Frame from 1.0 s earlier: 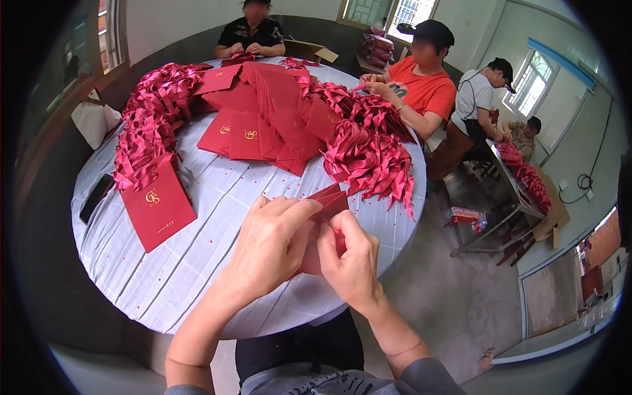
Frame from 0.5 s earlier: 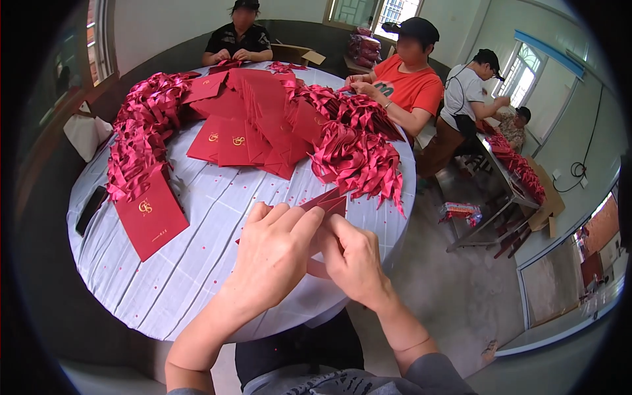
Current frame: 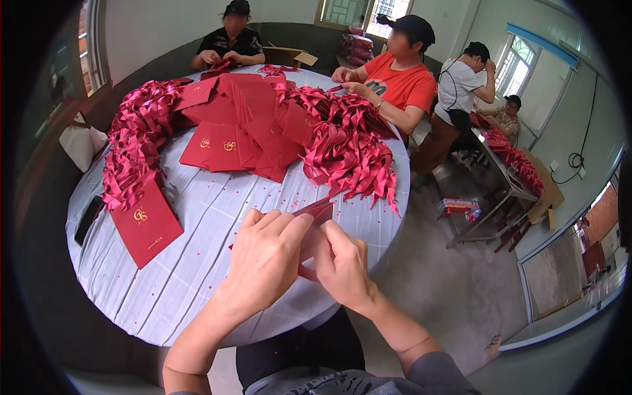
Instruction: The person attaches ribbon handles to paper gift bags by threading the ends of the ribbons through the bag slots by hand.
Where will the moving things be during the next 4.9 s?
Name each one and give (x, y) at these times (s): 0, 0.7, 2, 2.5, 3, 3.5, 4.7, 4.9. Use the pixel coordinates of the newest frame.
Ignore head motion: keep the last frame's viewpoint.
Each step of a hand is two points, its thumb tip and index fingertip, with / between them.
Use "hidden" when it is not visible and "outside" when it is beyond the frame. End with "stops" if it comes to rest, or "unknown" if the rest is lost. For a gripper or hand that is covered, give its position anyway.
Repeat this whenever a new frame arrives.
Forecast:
red paper gift bag: (306, 233) (306, 227) (288, 247) stops
pink satin ribbon handle: (307, 274) (310, 272) (297, 273) (297, 205) (296, 210) (295, 207) (292, 199) (298, 201)
left hand: (294, 242)/(305, 221) (300, 239)/(312, 219) (277, 246)/(277, 232) (282, 250)/(284, 244) (276, 244)/(282, 238) (283, 255)/(281, 243) (283, 247)/(281, 243) (286, 243)/(283, 241)
right hand: (315, 234)/(322, 240) (314, 229)/(317, 238) (294, 233)/(293, 231) (309, 151)/(302, 155) (306, 230)/(281, 214) (289, 204)/(281, 206) (281, 202)/(274, 200) (299, 235)/(281, 214)

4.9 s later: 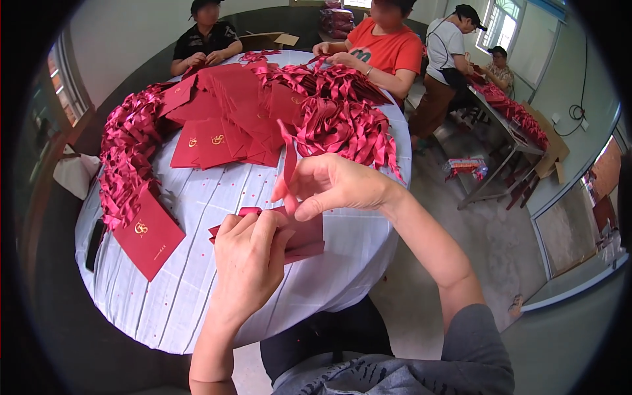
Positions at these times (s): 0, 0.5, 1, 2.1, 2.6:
red paper gift bag: (288, 237) (285, 237) (268, 240) (284, 261) (291, 259)
pink satin ribbon handle: (290, 183) (307, 177) (292, 207) (269, 226) (277, 220)
left hand: (286, 229)/(281, 227) (283, 225)/(279, 226) (215, 205)/(217, 201) (236, 214)/(226, 211) (317, 284)/(301, 237)
right hand: (296, 218)/(275, 199) (289, 204)/(287, 188) (290, 183)/(286, 182) (288, 190)/(289, 199) (302, 180)/(293, 195)

